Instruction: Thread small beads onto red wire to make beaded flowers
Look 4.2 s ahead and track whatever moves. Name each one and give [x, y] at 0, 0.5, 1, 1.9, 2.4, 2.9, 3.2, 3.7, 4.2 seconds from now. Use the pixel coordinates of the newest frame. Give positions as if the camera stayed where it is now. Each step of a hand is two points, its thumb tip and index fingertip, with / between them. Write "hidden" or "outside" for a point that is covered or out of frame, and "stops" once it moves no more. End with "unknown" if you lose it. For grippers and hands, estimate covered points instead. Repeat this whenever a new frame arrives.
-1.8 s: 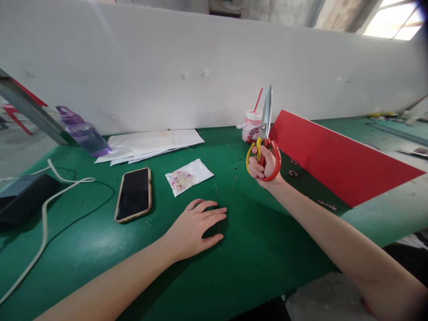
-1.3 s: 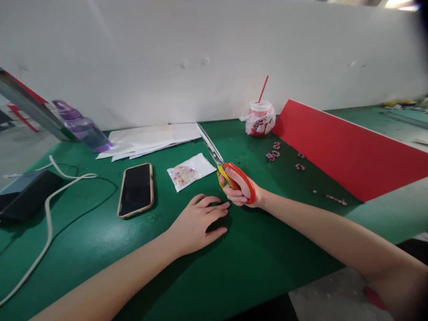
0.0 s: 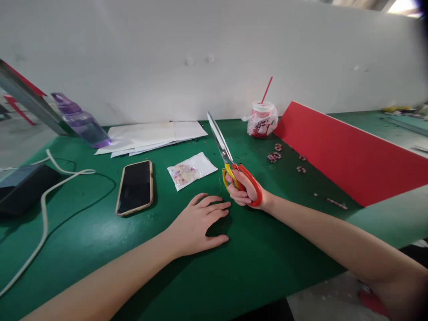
red and yellow handled scissors: [229, 161] [239, 152] [256, 142] [224, 165] [225, 163] [233, 156] [244, 151] [246, 161] [250, 161]
left hand: [228, 240]/[231, 215] [227, 239]/[230, 216] [227, 239]/[232, 209] [227, 237]/[232, 212] [227, 238]/[231, 213] [226, 237]/[231, 214] [226, 236]/[231, 212] [221, 224]/[223, 212] [220, 225]/[224, 210]
right hand: [235, 167]/[232, 181] [240, 163]/[239, 170] [258, 154]/[247, 161] [231, 170]/[225, 185] [232, 164]/[227, 181] [241, 162]/[237, 174] [247, 162]/[241, 169] [253, 169]/[262, 159] [254, 168]/[264, 161]

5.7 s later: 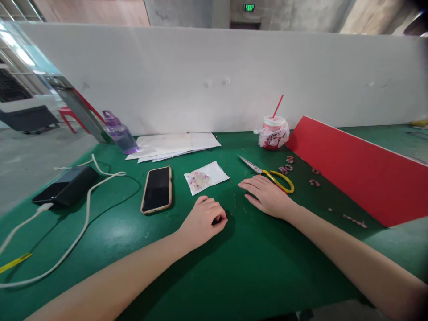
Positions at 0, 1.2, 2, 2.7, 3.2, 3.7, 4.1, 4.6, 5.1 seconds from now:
thin red wire: [235, 202] [234, 179] [240, 190] [240, 207] [233, 184] [230, 195] [232, 191] [233, 190] [235, 184]
left hand: [226, 220]/[223, 222] [209, 192]/[210, 197] [214, 198]/[214, 175] [207, 195]/[195, 167] [218, 217]/[214, 187] [219, 201]/[221, 199] [214, 195]/[216, 201] [208, 189]/[210, 196] [204, 185]/[206, 192]
right hand: [247, 195]/[239, 187] [262, 181]/[258, 178] [269, 168]/[268, 169] [254, 176]/[257, 181] [251, 195]/[247, 172] [255, 191]/[249, 187] [255, 191]/[255, 191] [263, 180]/[261, 181] [267, 175]/[265, 174]

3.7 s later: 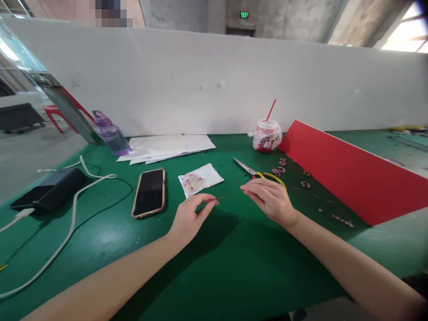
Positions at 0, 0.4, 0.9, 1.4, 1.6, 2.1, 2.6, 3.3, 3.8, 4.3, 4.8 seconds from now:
thin red wire: [224, 197] [226, 193] [227, 192] [229, 186] [229, 185] [230, 182] [233, 180] [241, 204] [248, 204] [247, 214] [222, 227]
left hand: [213, 203]/[215, 201] [207, 197]/[210, 203] [202, 191]/[203, 199] [198, 188]/[200, 195] [197, 187]/[199, 194] [195, 185]/[196, 191] [196, 185]/[197, 191] [224, 231]/[225, 230] [226, 239]/[229, 239] [227, 241]/[225, 244] [208, 237]/[225, 224]
right hand: [248, 194]/[242, 190] [248, 193]/[248, 194] [256, 182]/[255, 183] [260, 177]/[258, 177] [263, 176]/[260, 176] [267, 172]/[264, 172] [276, 165]/[269, 161] [273, 167]/[270, 148] [272, 168]/[277, 145] [287, 165]/[291, 142] [260, 179]/[251, 163]

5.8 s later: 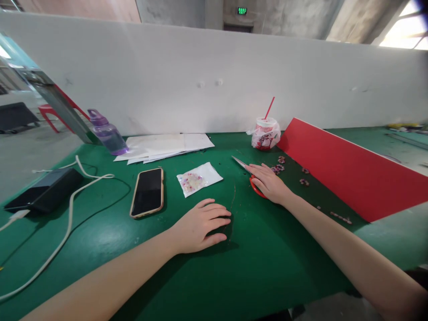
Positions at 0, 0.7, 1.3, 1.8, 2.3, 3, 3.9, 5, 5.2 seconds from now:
thin red wire: [233, 202] [242, 205] [234, 192] [233, 187] [228, 145] [208, 163] [197, 151] [235, 168] [236, 168]
left hand: [226, 238]/[233, 224] [217, 211]/[219, 205] [219, 207]/[209, 211] [219, 207]/[212, 212] [205, 181]/[205, 183] [211, 191]/[211, 192] [210, 191]/[209, 193] [222, 205]/[223, 204] [223, 207]/[223, 208]
right hand: [253, 179]/[245, 168] [251, 179]/[244, 165] [257, 161]/[259, 160] [251, 164]/[253, 158] [230, 164]/[228, 164] [220, 194]/[217, 193] [255, 169]/[253, 170] [223, 183]/[220, 192] [225, 181]/[221, 192]

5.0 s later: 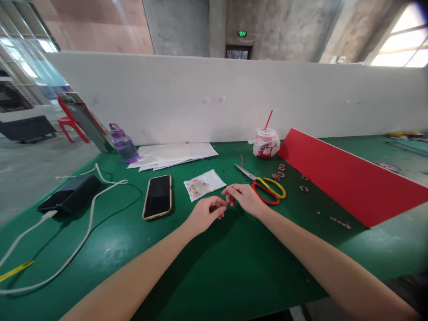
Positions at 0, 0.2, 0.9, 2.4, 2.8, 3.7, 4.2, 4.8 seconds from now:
red and yellow handled scissors: [255, 178] [255, 178] [255, 178] [252, 178] [247, 173] [210, 176] stops
thin red wire: [237, 174] [238, 174] [224, 202] [214, 200] [214, 199] [218, 204] [221, 205] [221, 211]
left hand: [226, 208]/[227, 207] [227, 210]/[227, 211] [221, 217]/[225, 201] [209, 244]/[213, 226] [209, 244]/[213, 228] [212, 248]/[215, 228] [213, 249]/[224, 225] [215, 280]/[232, 239]
right hand: [227, 188]/[224, 196] [228, 186]/[225, 196] [237, 178]/[236, 186] [264, 190]/[267, 187] [251, 187]/[258, 184] [216, 192]/[220, 186] stops

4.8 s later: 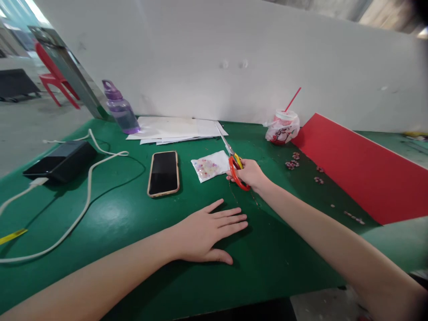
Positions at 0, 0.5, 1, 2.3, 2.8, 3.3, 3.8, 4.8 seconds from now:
red and yellow handled scissors: [232, 154] [230, 155] [255, 142] [238, 159] [241, 155] [251, 159] [246, 157] [244, 160]
thin red wire: [233, 194] [234, 198] [237, 201] [238, 204] [238, 205] [237, 206] [237, 207] [235, 214]
left hand: [235, 267]/[252, 226] [235, 271]/[249, 231] [236, 271]/[249, 231] [240, 270]/[250, 229] [241, 267]/[250, 229] [240, 260]/[249, 230] [238, 258]/[248, 230] [234, 230]/[238, 207]
right hand: [227, 174]/[231, 167] [229, 175]/[234, 168] [244, 151]/[252, 154] [231, 177]/[247, 182] [232, 169]/[248, 178] [238, 177]/[251, 185] [237, 173]/[249, 179] [234, 177]/[250, 185]

